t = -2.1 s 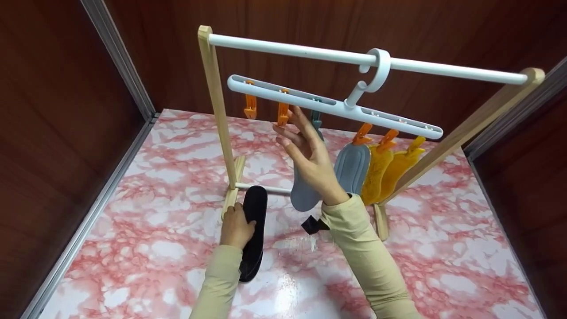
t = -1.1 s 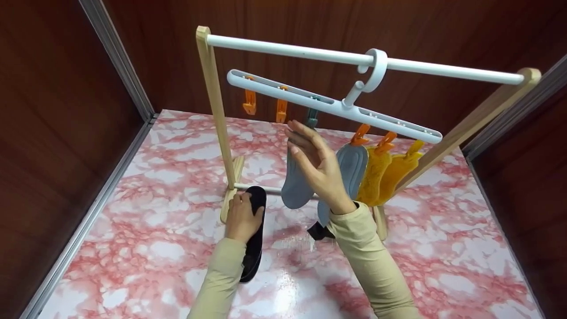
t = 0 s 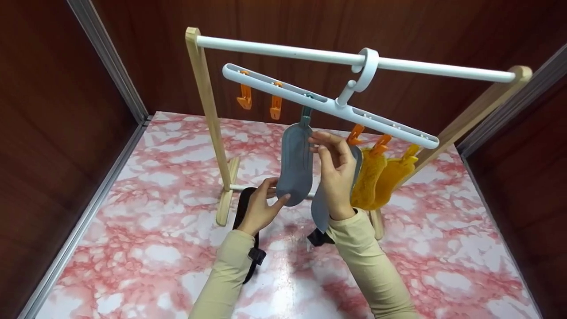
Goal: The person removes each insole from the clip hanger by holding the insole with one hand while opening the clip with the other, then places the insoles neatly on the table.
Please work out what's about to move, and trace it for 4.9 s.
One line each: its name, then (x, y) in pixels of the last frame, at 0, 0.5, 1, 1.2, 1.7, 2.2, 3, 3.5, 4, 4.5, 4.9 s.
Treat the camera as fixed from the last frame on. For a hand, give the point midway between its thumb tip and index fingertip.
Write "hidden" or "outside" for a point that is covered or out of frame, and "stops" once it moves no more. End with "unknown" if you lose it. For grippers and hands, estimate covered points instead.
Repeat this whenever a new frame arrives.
gray insole: (297, 166) (298, 165) (302, 167) (301, 171) (301, 173) (295, 176) (288, 180) (288, 183) (285, 185) (282, 189) (276, 196)
left hand: (290, 185) (298, 179) (300, 177) (300, 177) (303, 178) (301, 175) (298, 174) (297, 175) (294, 179) (290, 183) (285, 187)
right hand: (323, 137) (323, 134) (322, 132) (321, 128) (316, 123) (313, 121) (310, 120) stops

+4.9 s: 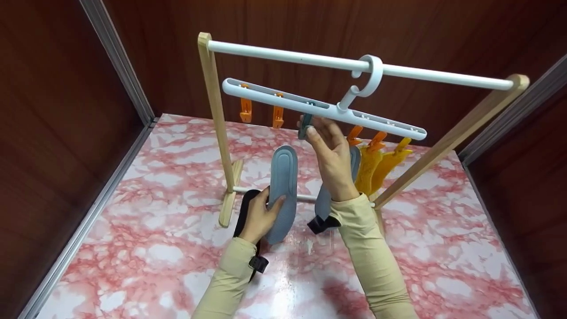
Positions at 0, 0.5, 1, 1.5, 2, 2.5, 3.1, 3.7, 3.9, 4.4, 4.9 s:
gray insole: (283, 192) (282, 197) (281, 202) (281, 208) (282, 216) (284, 223) (288, 231) (292, 237) (293, 238) stops
left hand: (288, 190) (287, 192) (285, 196) (283, 198) (280, 204) (283, 209) (287, 218) (292, 222) (293, 223) (293, 227) (291, 227)
right hand: (315, 120) (314, 122) (316, 123) (321, 124) (322, 129) (326, 133) (327, 135) (328, 137) stops

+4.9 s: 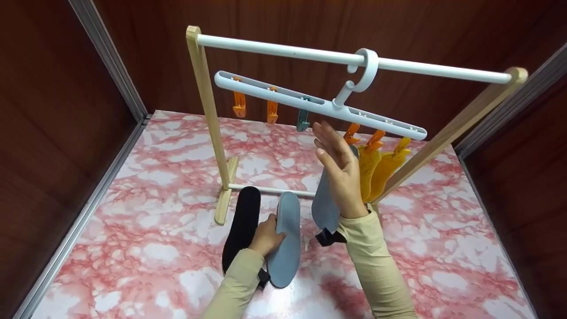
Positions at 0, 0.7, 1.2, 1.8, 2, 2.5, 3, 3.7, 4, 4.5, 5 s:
gray insole: (323, 198) (323, 198) (323, 198) (323, 198) (323, 198) (323, 198) (339, 183) (339, 189) (339, 189) (334, 191) (339, 191)
left hand: (287, 224) (285, 226) (283, 222) (293, 220) (300, 212) (323, 204) (330, 195) stops
right hand: (326, 135) (329, 135) (332, 137) (343, 148) (348, 148) (358, 148) (361, 148) (359, 142) (356, 135) (354, 130) (352, 130)

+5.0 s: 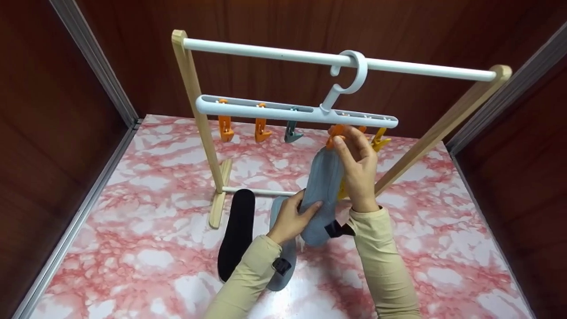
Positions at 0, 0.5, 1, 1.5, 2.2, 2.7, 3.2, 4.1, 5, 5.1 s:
gray insole: (322, 197) (322, 200) (311, 203) (292, 205) (282, 222) (283, 233) (284, 239) (283, 241) (282, 216) (282, 216)
left hand: (325, 197) (323, 198) (313, 201) (295, 200) (284, 215) (286, 222) (287, 227) (285, 232) (279, 230) (280, 228)
right hand: (343, 131) (345, 129) (343, 129) (343, 131) (339, 137) (343, 138) (344, 138) (343, 143) (345, 151) (346, 152)

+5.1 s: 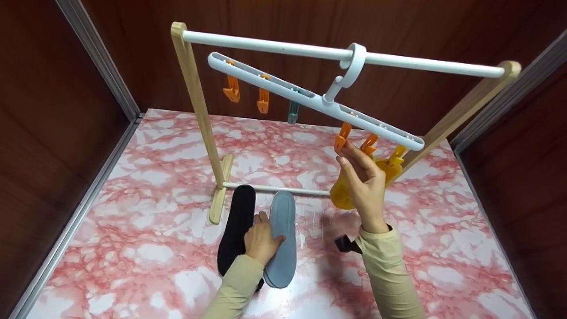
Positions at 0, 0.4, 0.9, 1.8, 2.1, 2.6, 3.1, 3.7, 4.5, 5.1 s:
yellow fuzzy insole: (340, 190) (340, 190) (340, 190) (340, 190) (362, 178) (363, 177) (361, 181) (367, 186) (367, 193) (366, 197)
left hand: (280, 225) (285, 228) (308, 212) (338, 188) (347, 185) (353, 182) (354, 184) (358, 183) (357, 185) (355, 187)
right hand: (348, 150) (352, 153) (367, 162) (381, 161) (380, 160) (376, 160) (373, 153) (379, 145) (381, 141) (380, 138)

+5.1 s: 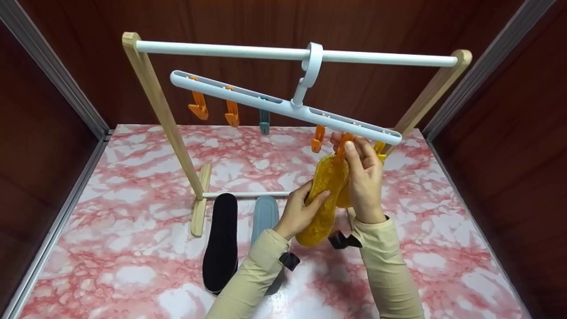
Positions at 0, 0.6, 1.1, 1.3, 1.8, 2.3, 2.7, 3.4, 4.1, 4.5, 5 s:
yellow fuzzy insole: (323, 200) (320, 205) (317, 209) (315, 213) (315, 217) (312, 224) (312, 231) (310, 237) (311, 243) stops
left hand: (333, 185) (329, 191) (325, 190) (323, 193) (321, 197) (318, 203) (317, 207) (313, 213) (312, 223) (309, 223) (305, 217)
right hand: (351, 135) (350, 135) (347, 138) (347, 138) (348, 142) (350, 144) (351, 146) (351, 149) (352, 153) (352, 156) (356, 156)

